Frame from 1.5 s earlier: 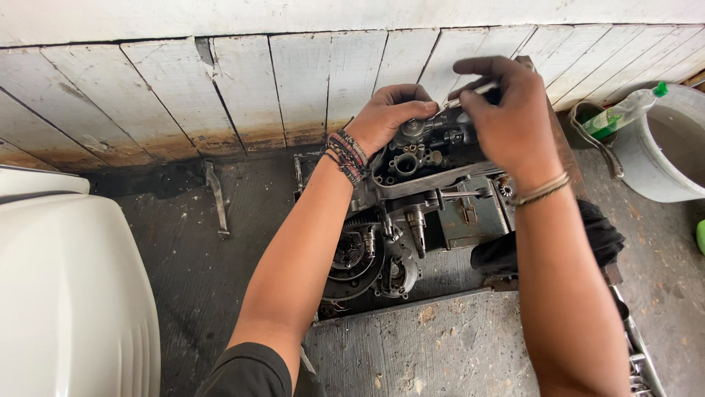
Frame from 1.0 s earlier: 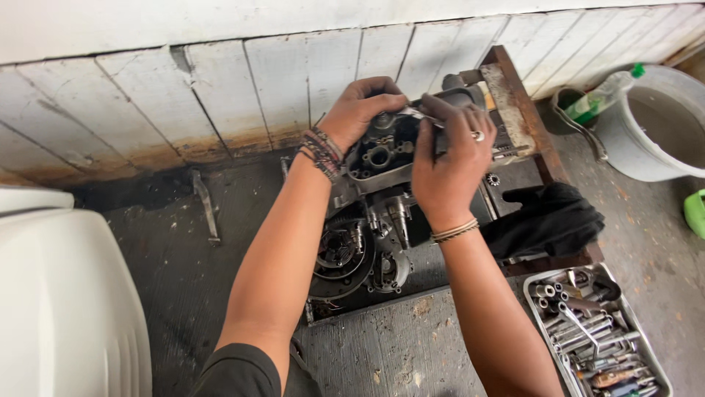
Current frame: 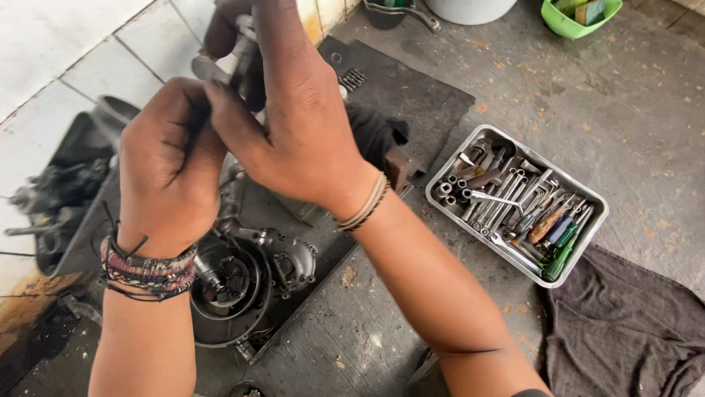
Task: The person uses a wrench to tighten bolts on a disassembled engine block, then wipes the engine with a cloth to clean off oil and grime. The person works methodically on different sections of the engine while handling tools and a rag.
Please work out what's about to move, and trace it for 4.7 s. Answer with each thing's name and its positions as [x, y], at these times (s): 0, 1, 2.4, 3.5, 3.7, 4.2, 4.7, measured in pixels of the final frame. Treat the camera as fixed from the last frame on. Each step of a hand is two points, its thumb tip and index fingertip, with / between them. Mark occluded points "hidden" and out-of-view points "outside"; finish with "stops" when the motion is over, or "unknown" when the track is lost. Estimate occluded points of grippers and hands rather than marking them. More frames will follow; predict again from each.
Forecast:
small silver wrench: [237, 61] [525, 37] [416, 132] [398, 124] [386, 104] [338, 85] [314, 80]
metal tray of tools: [517, 205] [517, 205] [477, 181] [467, 169] [463, 147] [413, 129] [383, 121]
left hand: [221, 115]/[229, 122] [530, 64]/[524, 75] [427, 139]/[424, 160] [400, 132]/[398, 140] [387, 112]/[386, 120] [342, 94]/[341, 102] [315, 84]/[315, 93]
right hand: [217, 87]/[226, 48] [602, 39]/[582, 39] [543, 208]/[547, 213] [527, 190]/[532, 198] [517, 177]/[523, 184] [467, 149]/[473, 157] [440, 139]/[446, 147]

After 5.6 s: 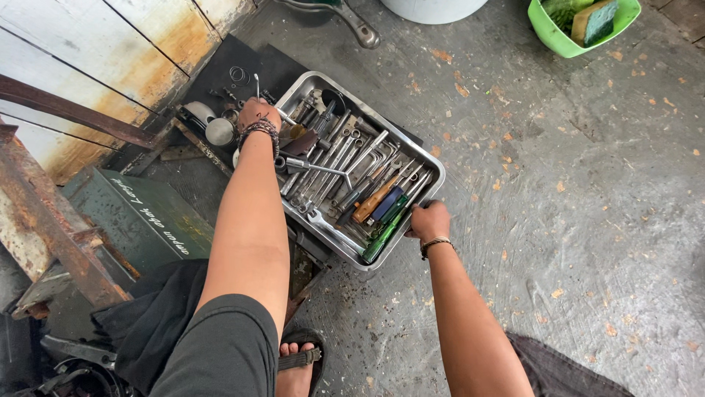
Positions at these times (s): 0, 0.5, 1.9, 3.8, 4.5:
small silver wrench: [259, 89] [326, 70] [555, 375] hidden outside
dark purplish-grey rag: [562, 373] [562, 373] outside outside [166, 375]
left hand: [260, 101]/[262, 110] [322, 95]/[325, 96] outside unknown
right hand: [406, 212]/[415, 217] [439, 216]/[438, 217] outside [66, 325]/[33, 309] [64, 322]/[60, 295]

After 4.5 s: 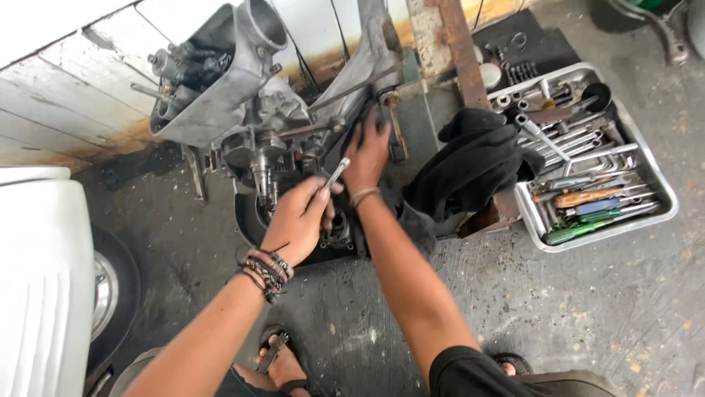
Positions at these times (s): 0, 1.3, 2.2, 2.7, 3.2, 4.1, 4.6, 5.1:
small silver wrench: [334, 176] hidden hidden [332, 182] [253, 163] [231, 156] [242, 149] [247, 143]
dark purplish-grey rag: [388, 204] [374, 205] [345, 177] [366, 205] [348, 200] stops
left hand: [324, 191]/[337, 192] [340, 196]/[344, 196] [348, 193]/[351, 189] [323, 193]/[335, 193] [245, 170]/[254, 172] [245, 157]/[231, 170] [250, 150]/[238, 157] [258, 149]/[242, 153]
right hand: [357, 132]/[367, 114] [343, 153]/[352, 133] [349, 146]/[351, 125] [349, 150]/[353, 129] [346, 143]/[349, 121] [354, 133]/[358, 111] [353, 132]/[370, 107] [346, 142]/[358, 118]

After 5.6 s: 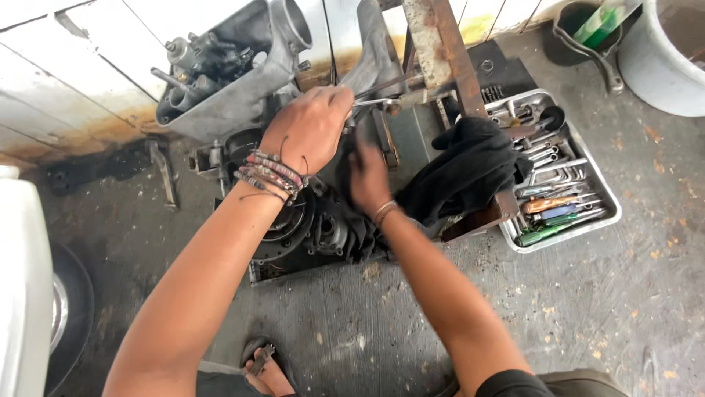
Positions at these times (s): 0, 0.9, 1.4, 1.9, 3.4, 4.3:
small silver wrench: [366, 103] [345, 97] [350, 103] stops
dark purplish-grey rag: [357, 210] [369, 211] [367, 225] [371, 219] [364, 209] [348, 180]
left hand: [348, 111]/[340, 112] [322, 105]/[319, 114] [330, 110]/[322, 114] [329, 110]/[324, 116] [330, 106]/[323, 115] [333, 114]/[325, 114]
right hand: [352, 156]/[358, 123] [337, 159]/[349, 137] [325, 181]/[333, 155] [335, 175]/[342, 144] [341, 157]/[344, 147] [359, 139]/[365, 126]

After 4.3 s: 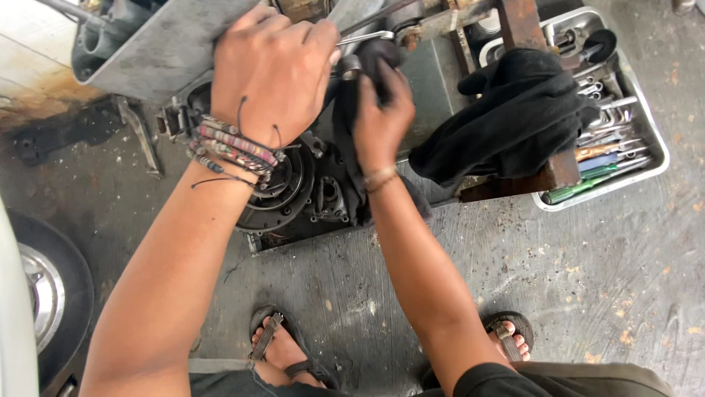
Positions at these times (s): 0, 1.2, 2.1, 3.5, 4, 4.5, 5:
dark purplish-grey rag: [355, 143] [352, 145] [346, 137] [342, 133] [343, 119] [351, 113] [373, 175]
right hand: [367, 90]/[375, 73] [359, 108]/[345, 94] [349, 94]/[349, 82] [351, 115]/[349, 107] [358, 92]/[358, 92] [365, 75]/[370, 62] [337, 118]/[334, 116]

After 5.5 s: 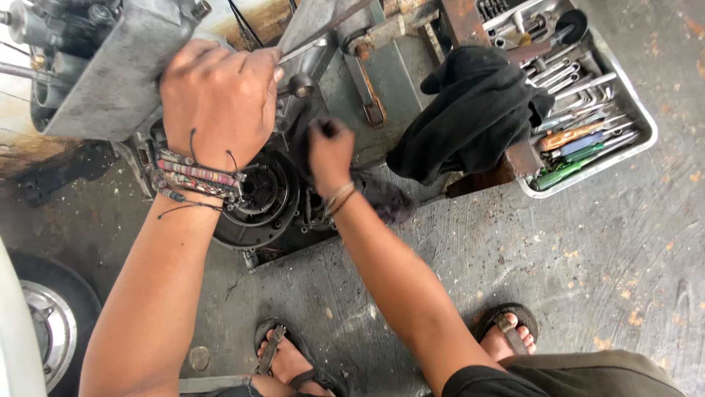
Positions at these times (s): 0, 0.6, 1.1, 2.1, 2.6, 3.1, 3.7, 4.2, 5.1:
dark purplish-grey rag: [358, 180] [358, 175] [359, 178] [362, 177] [368, 176] [365, 181] [368, 185] [371, 186] [374, 182]
right hand: [310, 123]/[308, 117] [318, 106]/[316, 102] [312, 105]/[309, 98] [312, 99]/[307, 94] [311, 96]/[305, 92] [314, 96]/[305, 91] [319, 81]/[309, 81] [317, 88]/[314, 96] [316, 80]/[307, 75]

